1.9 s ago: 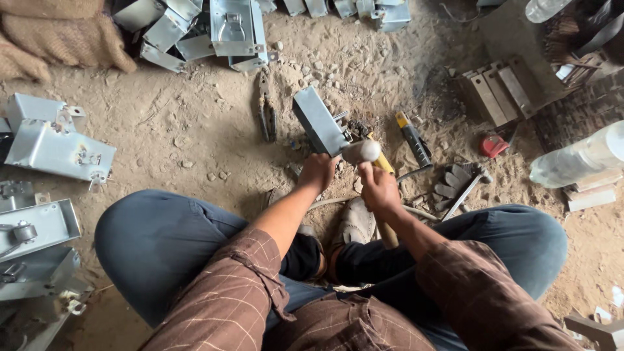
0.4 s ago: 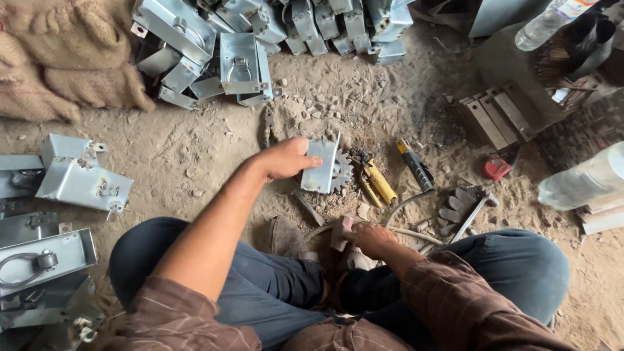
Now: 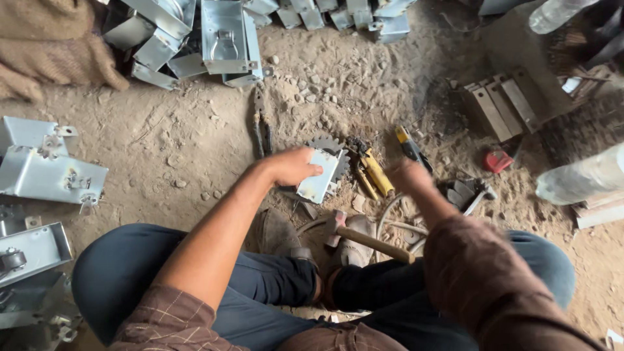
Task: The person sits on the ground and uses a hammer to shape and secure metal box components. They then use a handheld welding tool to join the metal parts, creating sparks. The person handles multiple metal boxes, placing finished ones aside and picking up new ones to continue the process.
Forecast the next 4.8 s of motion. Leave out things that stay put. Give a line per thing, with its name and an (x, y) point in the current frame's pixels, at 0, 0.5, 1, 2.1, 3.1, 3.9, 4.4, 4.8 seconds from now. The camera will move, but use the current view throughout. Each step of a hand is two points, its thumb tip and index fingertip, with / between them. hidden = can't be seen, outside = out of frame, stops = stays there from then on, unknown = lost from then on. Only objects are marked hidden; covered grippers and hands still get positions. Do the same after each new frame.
galvanized metal box with tabs: (318, 175) (313, 162) (311, 148) (325, 145) (329, 143) (326, 145) stops
yellow and black welding electrode holder: (411, 149) (411, 154) (411, 145) (372, 168) (370, 171) (379, 171) (366, 172) (371, 178)
left hand: (320, 171)/(314, 167) (305, 184)/(306, 150) (309, 166)/(313, 119) (330, 159)/(324, 117) (326, 162)/(321, 115) (328, 155)/(328, 107) (328, 163)/(322, 104) (313, 158)/(325, 106)
right hand: (388, 169)/(395, 169) (411, 157)/(426, 147) (413, 163)/(421, 145) (359, 186)/(374, 178) (358, 191)/(372, 186) (350, 190)/(361, 179) (348, 192)/(359, 181) (351, 195)/(364, 189)

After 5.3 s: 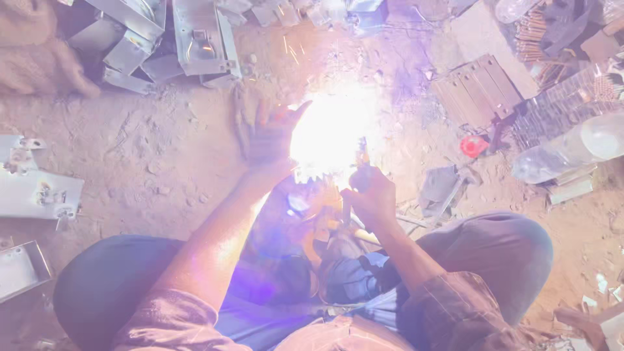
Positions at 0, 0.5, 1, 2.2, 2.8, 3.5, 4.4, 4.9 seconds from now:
yellow and black welding electrode holder: (362, 166) (387, 153) (379, 152) (363, 165) (391, 149) (380, 151) (361, 163) (359, 161)
left hand: (302, 152)/(310, 100) (316, 157)/(307, 98) stops
right hand: (340, 185)/(348, 178) (362, 170)/(371, 165) (354, 167)/(366, 168) (345, 187)/(352, 181) (367, 162)/(376, 164) (355, 168)/(367, 169) (342, 184)/(353, 180) (342, 185)/(353, 178)

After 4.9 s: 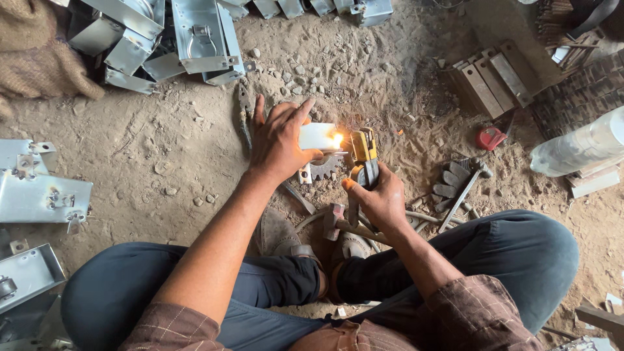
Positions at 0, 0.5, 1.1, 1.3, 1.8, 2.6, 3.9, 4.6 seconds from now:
galvanized metal box with tabs: (317, 138) (316, 139) (317, 136) (316, 136) (318, 135) (316, 136) (305, 130) (310, 139)
yellow and black welding electrode holder: (365, 160) (377, 154) (392, 146) (391, 147) (388, 146) (388, 146) (379, 117) (379, 117)
left hand: (318, 154)/(311, 98) (312, 153)/(311, 101) (319, 154)/(310, 97) (319, 153)/(310, 97) (319, 154)/(309, 96) (319, 156)/(309, 95) (303, 148)/(302, 105) (300, 148)/(302, 116)
right hand: (348, 184)/(358, 176) (353, 188)/(364, 187) (368, 164)/(379, 168) (365, 163)/(377, 166) (364, 164)/(375, 165) (363, 164)/(373, 164) (376, 138)/(381, 127) (383, 134)/(386, 121)

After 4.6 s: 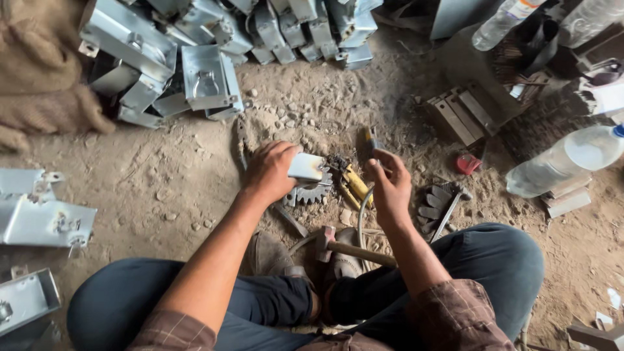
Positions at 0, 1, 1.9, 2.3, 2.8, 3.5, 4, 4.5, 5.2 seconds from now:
galvanized metal box with tabs: (304, 169) (305, 170) (293, 116) (294, 128) (281, 149) (312, 156) (326, 141) (336, 139) (302, 164)
left hand: (294, 177)/(296, 148) (296, 176)/(297, 152) (274, 134)/(251, 101) (263, 150)/(243, 110) (257, 157)/(241, 133) (292, 165)/(275, 143) (301, 149)/(288, 131) (290, 144)/(283, 124) (244, 168)/(262, 149)
right hand: (370, 163)/(373, 151) (374, 162)/(388, 143) (380, 150)/(377, 137) (378, 155)/(365, 145) (363, 168)/(323, 161) (382, 180)/(357, 169) (391, 174)/(367, 160) (417, 171)/(375, 148) (382, 219)/(387, 174)

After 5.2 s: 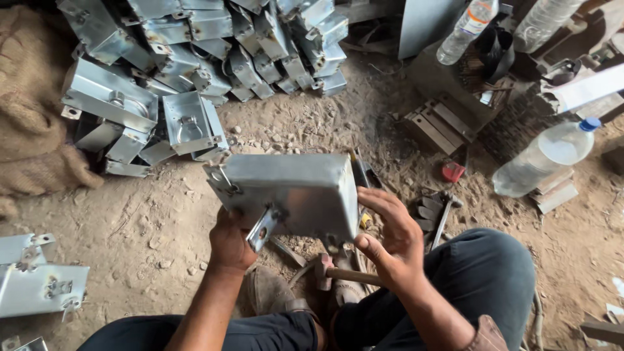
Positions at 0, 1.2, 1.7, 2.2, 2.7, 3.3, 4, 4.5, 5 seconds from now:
galvanized metal box with tabs: (288, 195) (296, 212) (292, 209) (306, 197) (308, 197) (307, 196) (317, 194) (317, 200) (319, 200)
left hand: (232, 209)/(247, 187) (249, 208)/(256, 205) (244, 208)/(254, 201) (260, 202)/(267, 198) (262, 205)/(263, 197) (253, 213)/(257, 194) (262, 229)/(245, 184) (265, 217)/(260, 189) (271, 216)/(268, 198)
right hand: (361, 240)/(362, 196) (350, 281)/(343, 231) (342, 266)/(350, 220) (359, 215)/(352, 201) (363, 217)/(352, 208) (361, 226)/(357, 198) (367, 230)/(362, 200) (365, 224)/(357, 204) (369, 219)/(358, 208)

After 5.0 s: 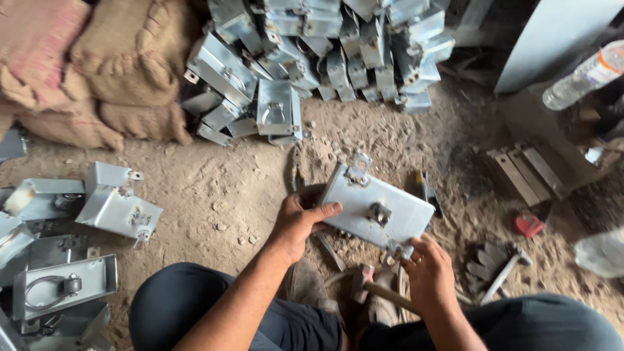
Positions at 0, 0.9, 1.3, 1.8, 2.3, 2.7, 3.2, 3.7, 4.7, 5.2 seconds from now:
galvanized metal box with tabs: (376, 210) (274, 96) (270, 105) stops
hammer with wooden handle: (386, 294) (386, 294) (386, 294) (386, 294) (386, 294) (386, 294) (386, 294) (386, 294) (386, 294) (380, 317)
galvanized metal box with tabs: (119, 214) (119, 214) (119, 214) (119, 214) (119, 214) (119, 214) (119, 214) (119, 214) (149, 221) (298, 196)
left hand: (337, 208)/(335, 192) (266, 106)/(271, 77) (261, 105)/(266, 80) (265, 152)/(269, 120) (293, 283)/(315, 233) (311, 247)/(310, 226) (205, 203)/(191, 171) (119, 214)/(87, 188) (138, 224)/(135, 197) (299, 214)/(294, 184)
right hand: (420, 244)/(410, 231) (378, 272)/(370, 258) (378, 268)/(372, 259) (371, 278)/(363, 269) (351, 273)/(350, 254) (390, 245)/(388, 223) (346, 270)/(346, 248) (347, 258)/(350, 240) (346, 260)/(348, 240) (358, 291)/(357, 276)

